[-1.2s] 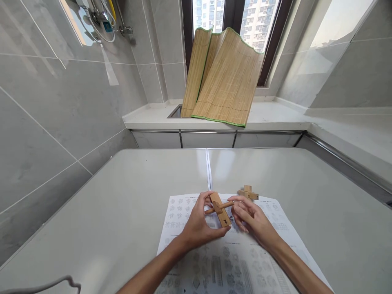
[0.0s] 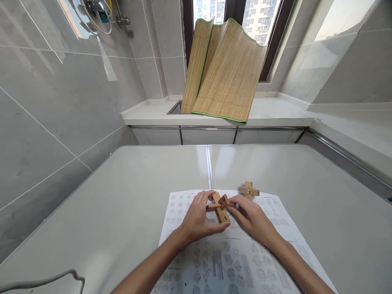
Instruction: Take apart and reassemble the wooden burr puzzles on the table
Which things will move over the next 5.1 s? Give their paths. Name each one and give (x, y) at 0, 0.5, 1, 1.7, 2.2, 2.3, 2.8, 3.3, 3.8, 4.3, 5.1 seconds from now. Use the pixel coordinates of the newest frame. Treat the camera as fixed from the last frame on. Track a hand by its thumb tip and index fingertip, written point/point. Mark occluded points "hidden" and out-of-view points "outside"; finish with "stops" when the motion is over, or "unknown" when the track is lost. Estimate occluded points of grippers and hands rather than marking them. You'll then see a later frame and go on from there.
brown notched wooden puzzle piece: (219, 206) (221, 207) (217, 212) (215, 221) (214, 223) (214, 223) hidden hidden hidden hidden (220, 221)
brown notched wooden puzzle piece: (224, 202) (223, 201) (217, 195) (211, 190) (207, 188) (208, 190) (219, 219) (220, 232) (220, 225) (224, 226) (226, 208)
brown slotted wooden puzzle piece: (220, 209) (221, 210) (215, 202) (209, 198) (207, 194) (208, 195) (221, 224) (221, 236) (222, 231) (218, 234) (217, 207)
left hand: (227, 225)/(221, 196) (229, 226)/(222, 194) (222, 215)/(219, 189) (210, 200)/(214, 193) (212, 195)/(208, 197) (213, 195)/(207, 200) (223, 218)/(212, 219) (224, 220)/(211, 227) (218, 206)/(212, 223) (213, 204)/(208, 224) (213, 197)/(221, 204)
right hand: (230, 207)/(227, 208) (232, 206)/(227, 210) (228, 211)/(224, 215) (224, 218)/(221, 221) (223, 217)/(221, 222) (223, 216)/(222, 221) (228, 211)/(225, 220) (228, 219)/(229, 231) (230, 218)/(235, 230) (231, 221)/(237, 234) (235, 205)/(241, 219)

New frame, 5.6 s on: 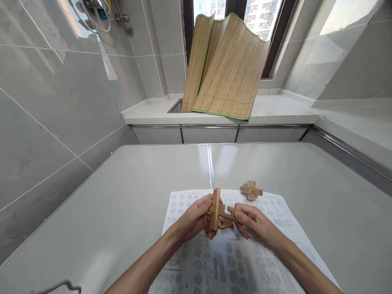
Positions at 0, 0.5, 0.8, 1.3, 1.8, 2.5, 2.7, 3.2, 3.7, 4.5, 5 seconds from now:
brown notched wooden puzzle piece: (225, 223) (225, 223) (225, 223) (225, 223) (225, 223) (225, 223) (225, 223) (219, 223) (210, 201) (193, 194) (185, 191)
brown notched wooden puzzle piece: (226, 213) (227, 211) (227, 211) (227, 212) (227, 211) (223, 224) (228, 239) (225, 242) (217, 205) (199, 200) (190, 197)
brown slotted wooden puzzle piece: (215, 209) (212, 207) (212, 206) (212, 205) (211, 204) (214, 209) (215, 210) (216, 212) (207, 196) (178, 187) (180, 185)
left hand: (210, 197)/(220, 207) (211, 198)/(217, 204) (212, 197)/(217, 202) (213, 197)/(217, 203) (212, 197)/(219, 203) (218, 208)/(214, 214) (219, 209)/(213, 214) (227, 230)/(228, 210) (217, 211)/(217, 198) (199, 196)/(207, 191) (207, 214)/(212, 224)
right hand: (234, 212)/(243, 227) (235, 211)/(244, 225) (234, 210)/(244, 225) (234, 212)/(246, 227) (236, 212)/(248, 224) (230, 221)/(228, 223) (229, 229)/(229, 231) (231, 227)/(233, 227) (236, 209)/(235, 214) (238, 209)/(236, 213) (240, 210)/(237, 214)

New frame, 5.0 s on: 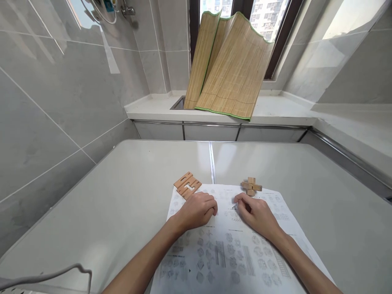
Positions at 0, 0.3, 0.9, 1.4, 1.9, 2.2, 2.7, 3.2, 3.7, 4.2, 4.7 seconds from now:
pale wooden burr puzzle: (251, 186) (251, 186) (251, 186) (250, 185) (231, 198) (224, 196) (225, 203) (226, 204) (224, 199) (222, 196) (225, 199)
left hand: (209, 207)/(213, 216) (208, 208)/(213, 217) (208, 208)/(213, 217) (208, 208)/(213, 217) (224, 200)/(228, 201) (230, 202)/(230, 197) (232, 214)/(230, 194) (236, 220)/(229, 192) (229, 205)/(222, 188) (224, 197)/(220, 184) (229, 212)/(226, 189)
right hand: (240, 203)/(237, 207) (242, 200)/(238, 198) (243, 194)/(244, 183) (240, 192)/(243, 181) (241, 200)/(237, 210) (233, 203)/(229, 207) (229, 208)/(228, 223) (232, 207)/(224, 201) (229, 208)/(226, 198) (235, 200)/(230, 197) (230, 203)/(230, 192)

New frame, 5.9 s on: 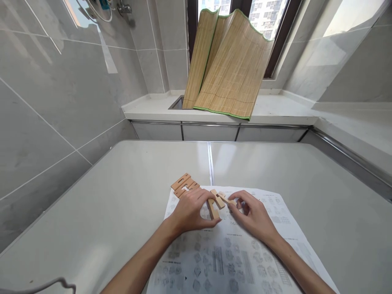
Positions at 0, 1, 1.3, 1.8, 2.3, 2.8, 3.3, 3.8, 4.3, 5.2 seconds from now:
brown notched wooden puzzle piece: (192, 188) (192, 188) (192, 188) (192, 188) (192, 188) (192, 188) (192, 188) (192, 188) (192, 188) (186, 195)
pale wooden burr puzzle: (217, 203) (214, 200) (214, 203) (214, 200) (201, 197) stops
left hand: (220, 219)/(217, 202) (213, 211)/(215, 191) (220, 218)/(219, 192) (210, 206)/(221, 196) (201, 192)/(198, 174) (175, 175)/(174, 171) (175, 176)/(175, 174) (175, 182)/(177, 181) (190, 190)/(181, 188) (185, 192)/(178, 191)
right hand: (231, 203)/(230, 204) (225, 206)/(228, 205) (225, 211)/(223, 208) (230, 206)/(226, 202) (233, 204)/(231, 203) (236, 202)/(233, 203) (238, 200)/(236, 203) (238, 202)/(235, 204) (237, 203)/(233, 206) (236, 204)/(232, 207)

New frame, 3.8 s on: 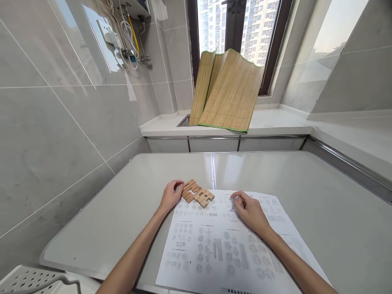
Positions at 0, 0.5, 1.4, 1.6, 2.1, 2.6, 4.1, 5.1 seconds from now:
brown notched wooden puzzle piece: (191, 189) (191, 189) (190, 189) (188, 189) (185, 190) (186, 193) (190, 192) (201, 181)
brown notched wooden puzzle piece: (192, 195) (192, 195) (192, 194) (190, 194) (187, 194) (188, 197) (192, 194) (206, 181)
brown slotted wooden puzzle piece: (189, 185) (189, 185) (188, 184) (186, 184) (185, 187) (184, 188) (188, 190) (197, 180)
left hand: (183, 185)/(184, 185) (195, 191)/(188, 190) (191, 193)/(185, 192) (189, 194)/(184, 191) (185, 193)/(181, 190) (186, 193)/(180, 193) (190, 197)/(186, 200) (202, 186)/(202, 195)

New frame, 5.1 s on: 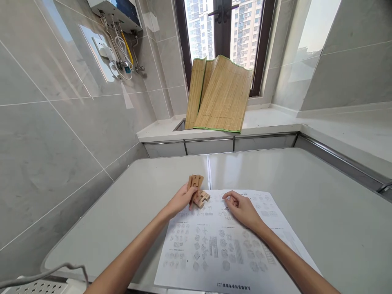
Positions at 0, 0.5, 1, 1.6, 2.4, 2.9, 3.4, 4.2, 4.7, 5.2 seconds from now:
brown notched wooden puzzle piece: (195, 182) (231, 196) (219, 195) (222, 190) (226, 196) (222, 194) stops
brown notched wooden puzzle piece: (200, 182) (232, 201) (233, 191) (232, 195) (234, 191) (233, 190) (242, 178) (230, 185) (227, 189) (227, 189)
brown slotted wooden puzzle piece: (191, 182) (229, 191) (236, 196) (235, 204) (239, 202) (240, 202) (223, 187) (217, 184) (218, 183) (221, 182)
left hand: (196, 187)/(197, 196) (238, 197)/(239, 198) (225, 184)/(234, 191) (222, 186)/(227, 197) (227, 200)/(229, 197) (236, 201)/(241, 212) (225, 189)/(229, 194) (219, 193)/(218, 177) (217, 192)/(219, 179) (218, 193)/(221, 179)
right hand: (224, 199)/(225, 202) (232, 186)/(231, 191) (239, 181)/(239, 189) (234, 184)/(235, 196) (239, 180)/(242, 192) (239, 180)/(239, 190) (245, 177)/(246, 183) (232, 184)/(234, 190) (227, 188)/(227, 196) (228, 188)/(227, 197)

